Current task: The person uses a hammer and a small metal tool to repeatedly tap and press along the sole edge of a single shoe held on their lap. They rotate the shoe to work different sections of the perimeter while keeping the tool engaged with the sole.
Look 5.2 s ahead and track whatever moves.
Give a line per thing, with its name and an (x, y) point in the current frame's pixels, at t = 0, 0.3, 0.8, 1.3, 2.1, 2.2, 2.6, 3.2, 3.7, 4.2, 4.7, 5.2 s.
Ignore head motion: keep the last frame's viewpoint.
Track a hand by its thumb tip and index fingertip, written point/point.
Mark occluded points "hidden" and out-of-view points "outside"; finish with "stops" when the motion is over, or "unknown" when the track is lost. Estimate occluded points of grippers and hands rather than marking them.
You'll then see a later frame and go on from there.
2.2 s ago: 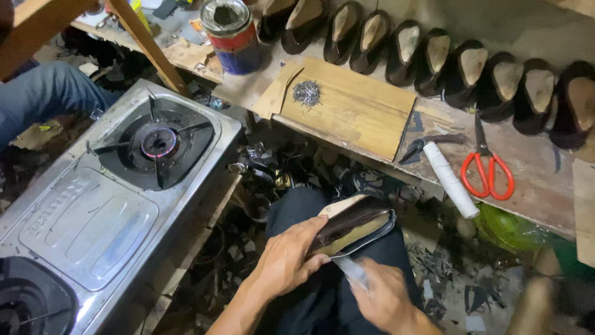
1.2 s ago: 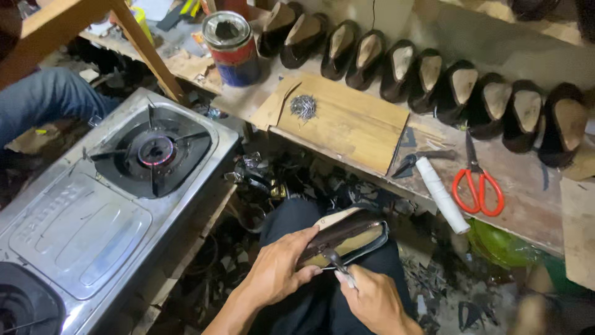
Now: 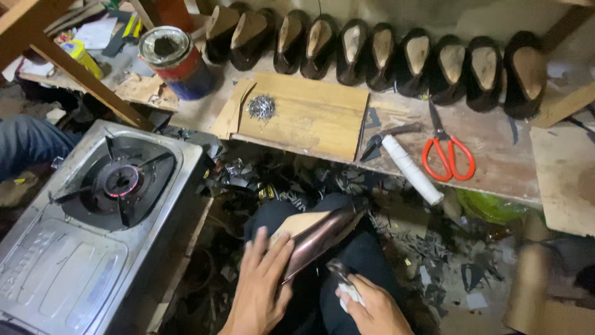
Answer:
dark brown shoe on a last with tan insole: (316, 237) (316, 233) (321, 235) (326, 227) (327, 226) (328, 227) (328, 224) (333, 223) (329, 225) stops
metal lasting pliers with white-wrapped grip: (345, 281) (331, 274) (336, 274) (332, 265) (355, 252) (355, 255) (363, 254) (362, 244) (356, 234) (357, 231) (341, 266) (359, 238)
left hand: (287, 283)/(290, 239) (294, 271)/(299, 235) (299, 272)/(307, 239) (314, 250)/(311, 219) (308, 253)/(314, 220) (311, 253)/(317, 219) (321, 242)/(320, 207) (321, 243)/(320, 202) (301, 253)/(298, 212) (277, 255)/(280, 230) (281, 258)/(285, 231) (282, 260)/(285, 232)
right hand: (349, 294)/(343, 279) (340, 290)/(333, 261) (344, 296)/(339, 263) (338, 286)/(338, 259) (360, 266)/(350, 238) (365, 270)/(356, 243) (375, 272)/(373, 258) (362, 255)/(366, 251) (355, 244)/(359, 242) (357, 249)/(363, 246) (342, 274)/(345, 264) (361, 251)/(364, 249)

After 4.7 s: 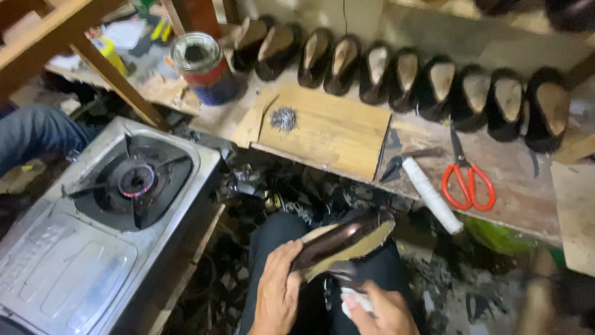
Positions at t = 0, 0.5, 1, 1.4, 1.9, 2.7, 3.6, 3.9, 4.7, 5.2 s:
metal lasting pliers with white-wrapped grip: (350, 288) (369, 260) (364, 263) (365, 264) (364, 266) (366, 264) stops
left hand: (290, 274)/(296, 246) (291, 276)/(296, 248) (288, 281)/(295, 250) (290, 281)/(295, 250) (289, 284)/(295, 250) (291, 282)/(295, 251) (291, 282)/(296, 251) (290, 284)/(295, 252) (313, 292)/(301, 251) (313, 291)/(301, 251)
right hand: (350, 295)/(353, 285) (371, 273)/(374, 271) (359, 274)/(366, 271) (358, 274)/(366, 271) (358, 275)/(366, 271) (360, 274)/(367, 271) (361, 275)/(369, 269) stops

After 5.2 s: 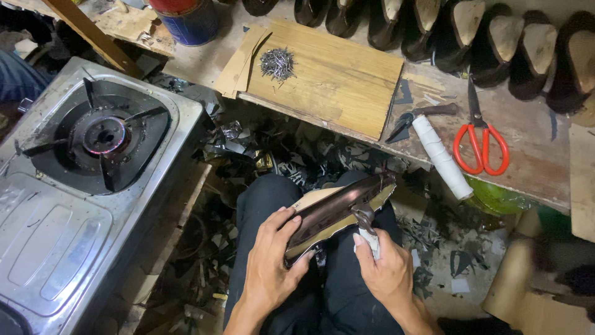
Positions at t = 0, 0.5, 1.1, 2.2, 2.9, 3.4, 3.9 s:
left hand: (309, 256)/(297, 217) (309, 256)/(296, 216) (308, 256)/(297, 215) (309, 256)/(297, 216) (311, 253)/(299, 216) (302, 253)/(286, 210) (303, 251)/(283, 208)

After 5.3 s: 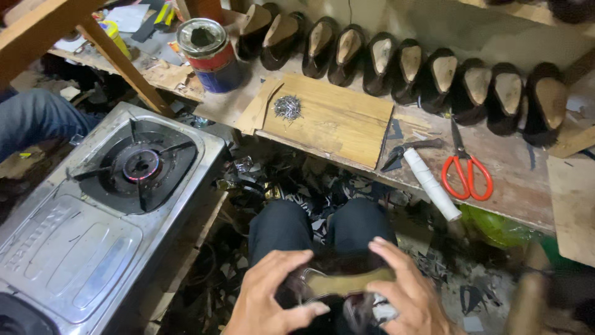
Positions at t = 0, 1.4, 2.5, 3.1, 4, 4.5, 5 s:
dark brown shoe on a last with tan insole: (337, 279) (128, 217) (115, 180) (183, 206) (339, 292) (367, 300) (357, 306)
metal lasting pliers with white-wrapped grip: (374, 311) (375, 261) (356, 258) (369, 262) (385, 291) (384, 274) (386, 304)
left hand: (318, 310)/(306, 254) (166, 249)/(97, 223) (143, 218)/(68, 170) (194, 257)/(149, 219) (349, 286)/(328, 229) (373, 299)/(365, 240) (364, 280)/(361, 244)
right hand: (380, 308)/(378, 287) (360, 256)/(362, 253) (344, 251)/(350, 247) (349, 262)/(357, 253) (387, 308)/(375, 299) (417, 303)/(394, 269) (387, 318)/(382, 277)

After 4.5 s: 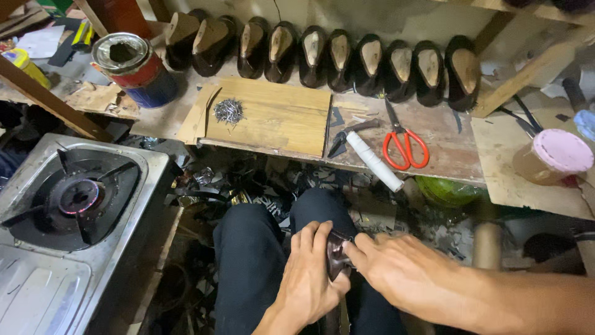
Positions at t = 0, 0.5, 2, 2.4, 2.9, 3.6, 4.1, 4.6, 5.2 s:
dark brown shoe on a last with tan insole: (335, 279) (327, 286) (327, 294) (332, 295) (329, 298) (322, 297) (318, 288) (313, 288) (289, 290)
metal lasting pliers with white-wrapped grip: (346, 251) (355, 278) (350, 269) (353, 270) (350, 275) (333, 268) (343, 279) (357, 312) (321, 295)
left hand: (341, 277)/(325, 223) (328, 260)/(322, 228) (324, 260)/(324, 235) (327, 257)/(327, 236) (327, 253)/(327, 242) (302, 245)/(315, 243) (293, 234)/(310, 239) (288, 237)/(305, 239) (255, 252)/(273, 243)
right hand: (378, 270)/(355, 244) (359, 291)/(347, 254) (359, 290)/(346, 247) (366, 291)/(354, 250) (357, 288)/(352, 262) (337, 282)/(347, 278) (356, 296)/(356, 280) (343, 303)/(347, 293) (321, 305)/(330, 302)

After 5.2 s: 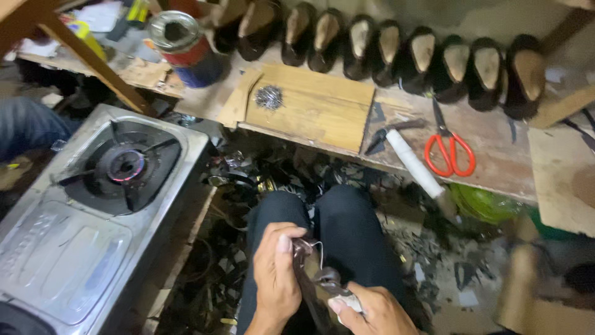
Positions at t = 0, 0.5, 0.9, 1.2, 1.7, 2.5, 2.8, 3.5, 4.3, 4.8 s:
dark brown shoe on a last with tan insole: (311, 284) (298, 264) (303, 257) (302, 263) (303, 265) (312, 250) (322, 238) (326, 233) stops
metal lasting pliers with white-wrapped grip: (339, 293) (327, 270) (316, 270) (316, 279) (313, 292) hidden hidden hidden hidden hidden
cobbler's hammer with white-wrapped handle: (412, 160) (412, 160) (412, 160) (412, 160) (412, 160) (412, 160) (412, 160) (410, 154) (404, 273) (355, 298)
left hand: (283, 241)/(300, 235) (291, 268)/(286, 243) (293, 262)/(287, 233) (291, 267)/(290, 240) (293, 276)/(295, 255) (255, 262)/(265, 244) (300, 271)/(284, 224) (302, 266)/(296, 238) (312, 272)/(283, 232) (306, 269)/(282, 230)
right hand: (339, 303)/(348, 302) (331, 288)/(319, 266) (320, 281)/(315, 247) (320, 295)/(310, 259) (315, 308)/(310, 272) (377, 316)/(371, 305) (381, 305)/(363, 286) (406, 156)/(405, 134) (389, 307)/(377, 270) (353, 309)/(339, 276)

